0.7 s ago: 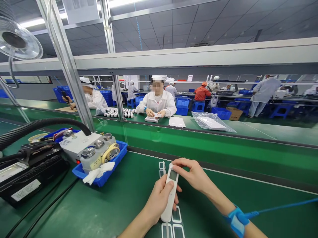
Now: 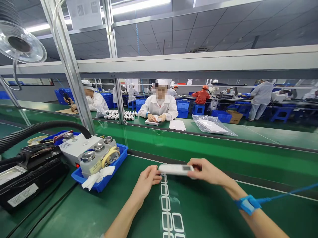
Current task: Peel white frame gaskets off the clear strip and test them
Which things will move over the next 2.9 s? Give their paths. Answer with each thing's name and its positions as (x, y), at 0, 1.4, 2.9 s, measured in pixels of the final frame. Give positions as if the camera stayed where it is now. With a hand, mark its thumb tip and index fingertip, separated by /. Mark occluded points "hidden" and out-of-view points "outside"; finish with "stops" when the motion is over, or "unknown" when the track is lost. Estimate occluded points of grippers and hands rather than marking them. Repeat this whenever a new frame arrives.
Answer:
white handheld thermometer: (176, 169) (195, 144) (195, 144)
clear strip of white gaskets: (168, 210) (182, 194) (171, 200)
white frame gasket: (177, 222) (182, 187) (176, 190)
white frame gasket: (180, 236) (188, 203) (178, 205)
left hand: (161, 170)/(163, 170) (176, 193)/(167, 165) (174, 186)/(170, 171)
right hand: (187, 171)/(188, 171) (181, 179)/(179, 170) (180, 182)/(181, 188)

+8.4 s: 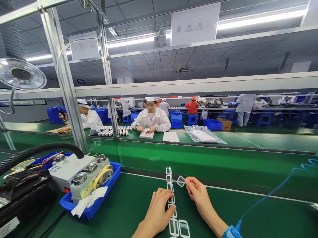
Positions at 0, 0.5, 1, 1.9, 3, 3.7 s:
clear strip of white gaskets: (173, 206) (171, 194) (170, 188) (172, 199) (172, 202) (172, 204)

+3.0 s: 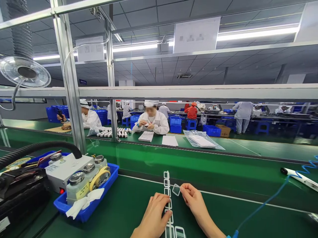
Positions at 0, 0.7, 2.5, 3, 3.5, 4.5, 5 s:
clear strip of white gaskets: (169, 207) (170, 209) hidden (171, 214) stops
white frame gasket: (176, 190) (176, 190) hidden (198, 177) (257, 165) (209, 188) (171, 205)
white handheld thermometer: (303, 180) (303, 180) (303, 180) (303, 180) (241, 169) hidden hidden

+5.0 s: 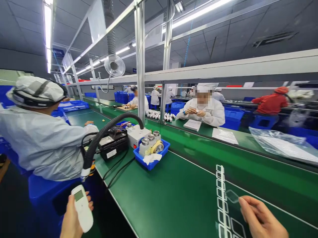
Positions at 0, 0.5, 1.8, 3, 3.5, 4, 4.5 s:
white frame gasket: (232, 196) (233, 181) (226, 192) (237, 205) (243, 213) hidden hidden
white handheld thermometer: (82, 208) (219, 191) (234, 207) (238, 214) (237, 213) (279, 170) (270, 166)
left hand: (80, 193)/(89, 191) (207, 169)/(218, 188) (231, 193)/(233, 203) (241, 206)/(244, 219) (241, 214)/(250, 229) (215, 181)/(214, 182) (223, 211)/(227, 196)
right hand: (238, 199)/(241, 202) (242, 178)/(243, 186) (233, 186)/(236, 195) (237, 192)/(231, 193) (252, 224)/(236, 205) (277, 175)/(282, 177) (230, 184)/(225, 174)

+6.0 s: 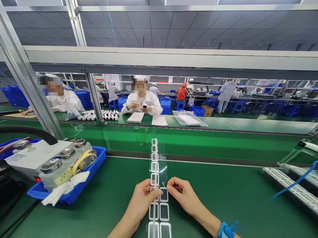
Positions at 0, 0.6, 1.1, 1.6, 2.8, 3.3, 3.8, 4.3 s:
clear strip of white gaskets: (158, 192) (159, 190) (158, 194) (164, 190) (158, 176) (159, 176) (160, 175) (161, 181)
white frame gasket: (163, 194) (164, 197) (174, 171) (170, 184) (174, 170) stops
left hand: (163, 189)/(159, 188) (164, 189)/(160, 188) (165, 190)/(159, 188) (168, 199)/(164, 197) (157, 173)/(154, 178) unknown
right hand: (166, 185)/(168, 191) (166, 186)/(171, 193) (179, 167)/(179, 173) (172, 176)/(172, 163) (178, 165)/(177, 171) stops

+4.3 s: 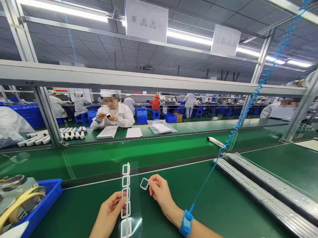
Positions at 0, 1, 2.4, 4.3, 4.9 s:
clear strip of white gaskets: (129, 201) (123, 207) (124, 211) (101, 237) (101, 237)
white frame gasket: (145, 184) (145, 184) (148, 179) hidden (116, 212)
left hand: (127, 196)/(129, 196) (129, 195)/(127, 198) (123, 203)/(126, 190) unknown
right hand: (147, 178)/(150, 183) (147, 179)/(149, 184) (152, 173)/(154, 179) unknown

